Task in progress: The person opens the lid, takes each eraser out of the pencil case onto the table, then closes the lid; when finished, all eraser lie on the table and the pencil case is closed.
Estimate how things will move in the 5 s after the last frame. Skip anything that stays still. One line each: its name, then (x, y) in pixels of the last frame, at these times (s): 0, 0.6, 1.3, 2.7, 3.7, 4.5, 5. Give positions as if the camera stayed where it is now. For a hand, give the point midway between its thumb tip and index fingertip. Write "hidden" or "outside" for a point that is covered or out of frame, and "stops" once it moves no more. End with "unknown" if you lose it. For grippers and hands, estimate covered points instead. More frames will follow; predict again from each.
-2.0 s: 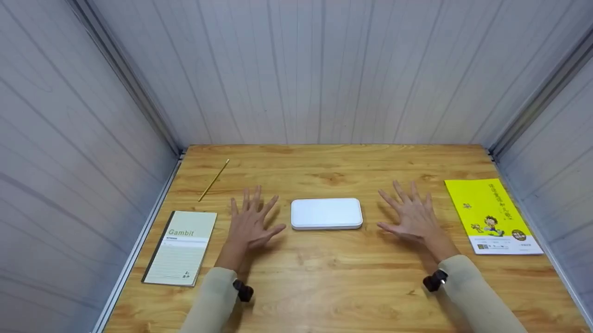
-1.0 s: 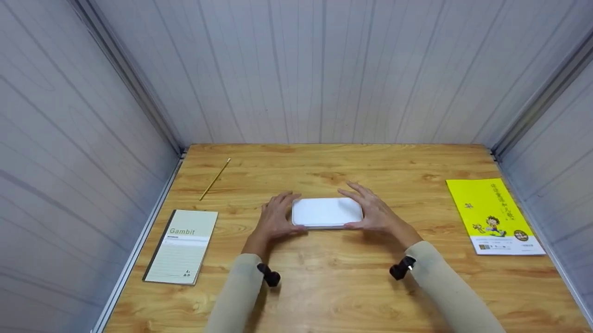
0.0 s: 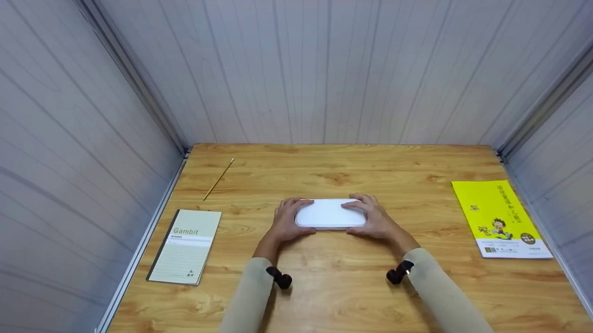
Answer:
right hand: (340, 217) (339, 218) (338, 219) (339, 220) (339, 214) (346, 205) (350, 193)

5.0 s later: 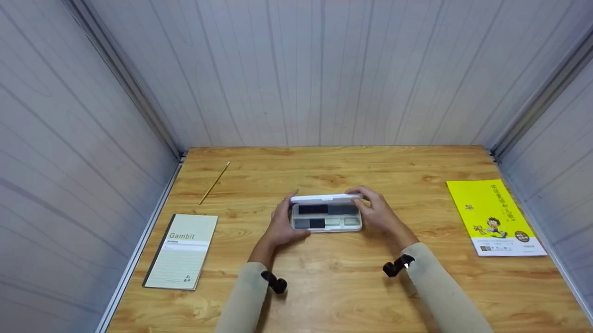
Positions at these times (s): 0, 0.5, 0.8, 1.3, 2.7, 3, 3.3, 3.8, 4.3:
right hand: (346, 195) (345, 185) (345, 180) (344, 178) (354, 203) (349, 207) stops

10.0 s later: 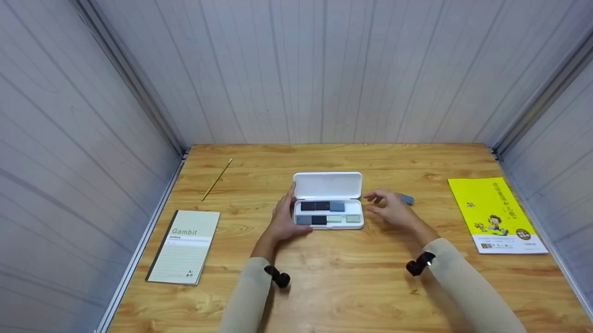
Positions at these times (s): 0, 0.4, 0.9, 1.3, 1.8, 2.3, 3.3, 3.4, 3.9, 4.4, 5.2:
blue eraser: (337, 206) (337, 206) (337, 206) (337, 206) (336, 206) (335, 207) (341, 209) (341, 210) (343, 203) (358, 200) (398, 196)
right hand: (362, 201) (344, 202) (339, 203) (338, 206) (338, 205) (338, 204) (340, 209) (340, 209) (344, 201) (358, 198) (399, 194)

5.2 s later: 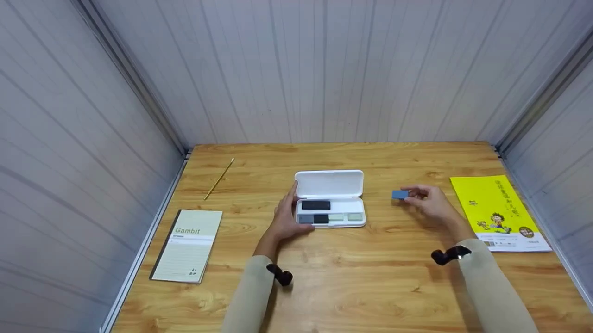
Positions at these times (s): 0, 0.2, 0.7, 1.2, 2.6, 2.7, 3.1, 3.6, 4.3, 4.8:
blue eraser: (399, 194) (407, 198) (410, 209) stops
right hand: (401, 192) (408, 197) (411, 205) (410, 206) (372, 210) (367, 209) (348, 206) (332, 203) (325, 207) (323, 207)

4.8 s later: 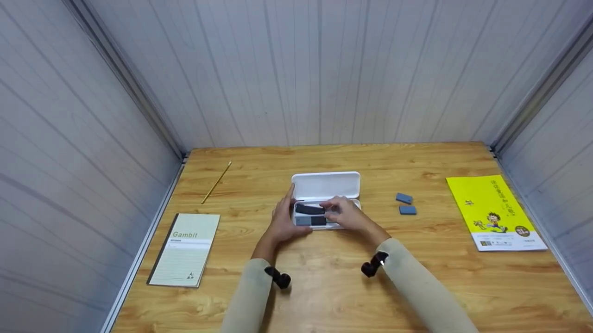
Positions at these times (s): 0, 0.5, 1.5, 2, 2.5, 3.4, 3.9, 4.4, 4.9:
black eraser: (318, 211) (316, 211) (317, 210) (318, 209) (320, 204) (358, 198) (387, 199) (417, 198) (423, 201)
right hand: (320, 209) (316, 209) (315, 207) (319, 205) (320, 200) (357, 192) (387, 192) (417, 192) (424, 193)

